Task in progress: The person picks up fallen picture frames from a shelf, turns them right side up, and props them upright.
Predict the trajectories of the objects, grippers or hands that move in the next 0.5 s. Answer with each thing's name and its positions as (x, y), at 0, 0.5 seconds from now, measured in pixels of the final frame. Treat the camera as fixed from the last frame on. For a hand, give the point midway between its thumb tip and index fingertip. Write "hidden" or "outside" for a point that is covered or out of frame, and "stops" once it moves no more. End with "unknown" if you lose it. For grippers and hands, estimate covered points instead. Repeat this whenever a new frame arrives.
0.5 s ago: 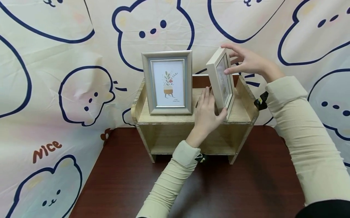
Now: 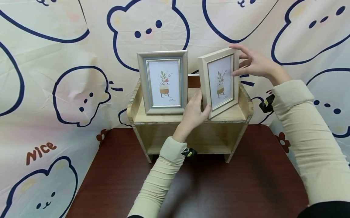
left hand: (202, 95) (194, 94)
right hand: (227, 60) (234, 61)

